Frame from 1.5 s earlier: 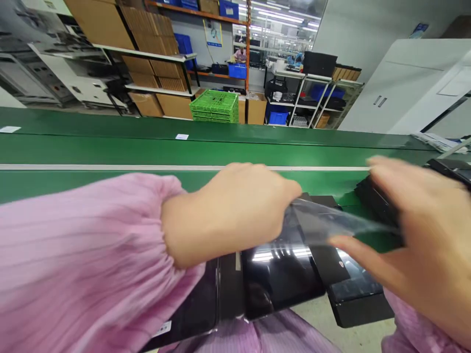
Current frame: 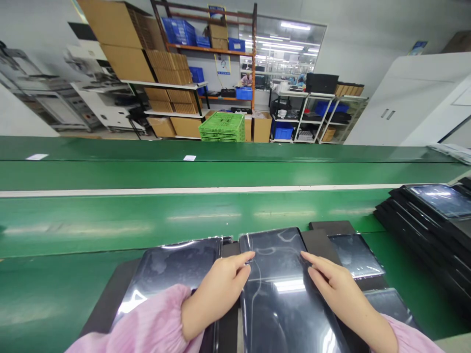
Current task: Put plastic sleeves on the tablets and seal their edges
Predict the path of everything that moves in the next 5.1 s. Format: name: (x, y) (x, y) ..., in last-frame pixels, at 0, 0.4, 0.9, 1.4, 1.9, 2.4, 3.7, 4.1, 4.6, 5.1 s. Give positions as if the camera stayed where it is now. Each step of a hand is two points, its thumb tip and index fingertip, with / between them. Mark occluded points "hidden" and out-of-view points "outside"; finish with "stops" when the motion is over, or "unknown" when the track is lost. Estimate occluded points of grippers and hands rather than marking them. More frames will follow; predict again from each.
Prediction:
black tablet: (171, 284) (171, 284) (171, 284) (164, 293) (189, 290) (222, 287) outside (251, 298) (235, 284) (225, 297)
black tablet: (286, 297) (286, 297) (289, 277) (257, 267) (211, 277) (234, 233) (168, 257) (267, 264) (255, 262) (248, 274)
clear plastic sleeve: (171, 281) (171, 281) (171, 281) (160, 291) (184, 298) (216, 308) outside (243, 314) (225, 291) (216, 305)
clear plastic sleeve: (286, 292) (285, 293) (285, 289) (220, 326) (157, 338) (176, 317) hidden (265, 336) (236, 311) (230, 327)
left hand: (249, 263)/(256, 253) (249, 263)/(256, 254) (270, 342)/(286, 314) outside/(159, 315) outside/(120, 301) outside unknown
right hand: (312, 266)/(298, 253) (313, 265)/(298, 254) (304, 262)/(310, 248) (241, 290)/(246, 264) (163, 309)/(179, 297) outside unknown

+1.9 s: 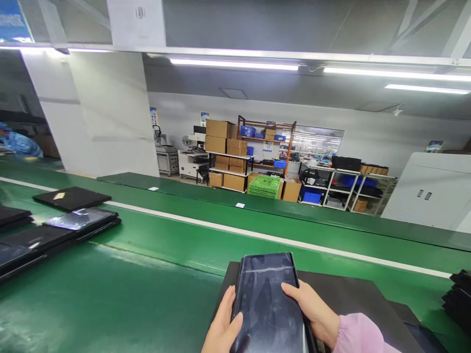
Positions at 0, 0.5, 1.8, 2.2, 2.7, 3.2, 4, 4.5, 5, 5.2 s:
black tablet: (285, 283) (313, 278) (289, 304) (326, 304) (313, 288) (309, 293) (319, 314) (328, 344) (337, 345) (345, 349)
black tablet: (269, 309) (300, 262) (265, 263) (325, 301) (314, 296) (310, 304) (321, 326) (332, 352) outside outside
clear plastic sleeve: (284, 287) (312, 288) (291, 305) (322, 313) (308, 290) (306, 295) (315, 315) (320, 346) (327, 345) (334, 346)
clear plastic sleeve: (269, 309) (315, 261) (298, 264) (348, 302) (329, 283) (329, 287) (340, 306) (355, 344) (366, 345) (375, 351)
left hand: (234, 306)/(231, 287) (289, 297)/(283, 284) (273, 262)/(278, 263) (311, 254)/(303, 242) (308, 247)/(306, 242) (314, 249)/(307, 240) (316, 258)/(312, 242) (319, 262)/(314, 241) (323, 262)/(316, 240) (330, 263)/(323, 242)
right hand: (280, 282)/(279, 286) (338, 300)/(337, 296) (367, 343)/(340, 302) (340, 295)/(328, 283) (309, 246)/(305, 244) (313, 247)/(309, 244) (319, 257)/(311, 245) (322, 262)/(312, 245) (345, 306)/(328, 261) (370, 344)/(339, 278)

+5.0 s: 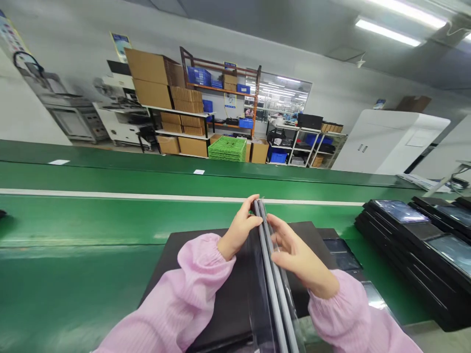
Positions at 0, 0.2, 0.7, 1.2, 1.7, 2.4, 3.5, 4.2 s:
black tablet: (280, 279) (287, 280) (294, 280) (293, 280) (292, 280) (294, 280) (304, 286) (311, 282)
clear plastic sleeve: (260, 282) (266, 281) (272, 276) (271, 278) (271, 277) (271, 276) (273, 280) (272, 283)
clear plastic sleeve: (286, 279) (292, 285) (299, 281) (298, 282) (298, 281) (299, 281) (308, 288) (315, 283)
left hand: (261, 218)/(260, 197) (268, 218)/(266, 198) (276, 221)/(273, 202) (276, 220)/(273, 201) (276, 219)/(273, 201) (277, 220)/(273, 202) (279, 221)/(276, 204) (282, 221)/(278, 204)
right hand: (271, 255)/(266, 217) (287, 280)/(274, 230) (303, 302)/(285, 236) (305, 305)/(284, 243) (304, 303)/(283, 242) (308, 296)/(287, 244) (321, 301)/(318, 307) (335, 313)/(334, 324)

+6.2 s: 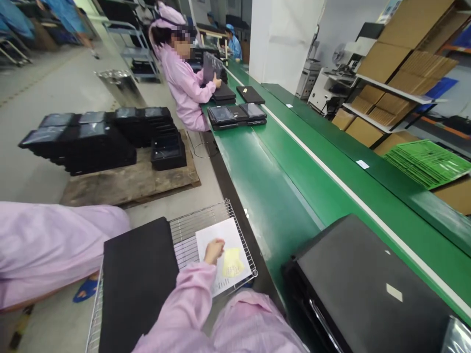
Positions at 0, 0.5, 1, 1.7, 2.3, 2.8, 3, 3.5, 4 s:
black tablet: hidden (386, 301) (386, 301) (386, 301) (386, 301) (386, 301) (386, 301) (360, 296) (363, 299)
clear plastic sleeve: hidden (386, 301) (386, 301) (386, 301) (386, 301) (386, 301) (386, 301) (360, 296) (363, 299)
yellow sticker sheet: (233, 262) (234, 256) (340, 273) outside (405, 268) (241, 262) (249, 273) hidden hidden
left hand: (228, 234)/(228, 238) (236, 247)/(234, 248) (319, 261)/(308, 235) outside/(459, 339) (354, 253)/(343, 228) (237, 241)/(230, 236) (260, 218)/(249, 209) (323, 335)/(370, 320) (332, 342)/(370, 321)

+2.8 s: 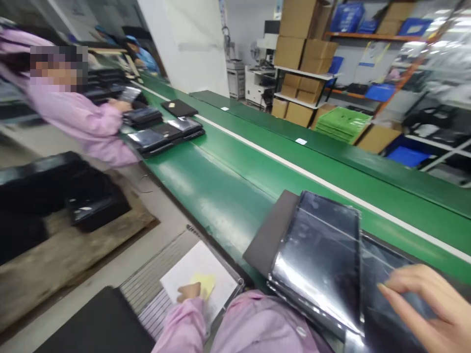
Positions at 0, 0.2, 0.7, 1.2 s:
black tablet: (320, 260) (320, 260) (309, 254) (309, 257)
clear plastic sleeve: (320, 260) (320, 260) (309, 254) (309, 257)
yellow sticker sheet: (203, 286) (215, 292) hidden hidden
left hand: (201, 265)/(193, 265) (209, 232)/(197, 228) (290, 305)/(313, 271) (295, 308)/(314, 272)
right hand: (382, 287)/(386, 293) (407, 287)/(415, 302) (402, 316)/(399, 319) (371, 309)/(368, 312)

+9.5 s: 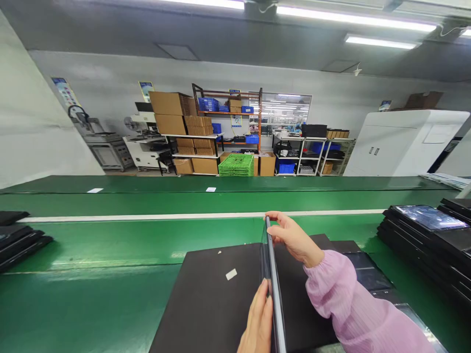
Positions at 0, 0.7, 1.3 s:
black tablet: (274, 289) (279, 288) (278, 262)
clear plastic sleeve: (269, 279) (279, 288) (275, 265)
left hand: (267, 326)/(265, 297) (270, 282)/(275, 234) (261, 202)/(262, 187)

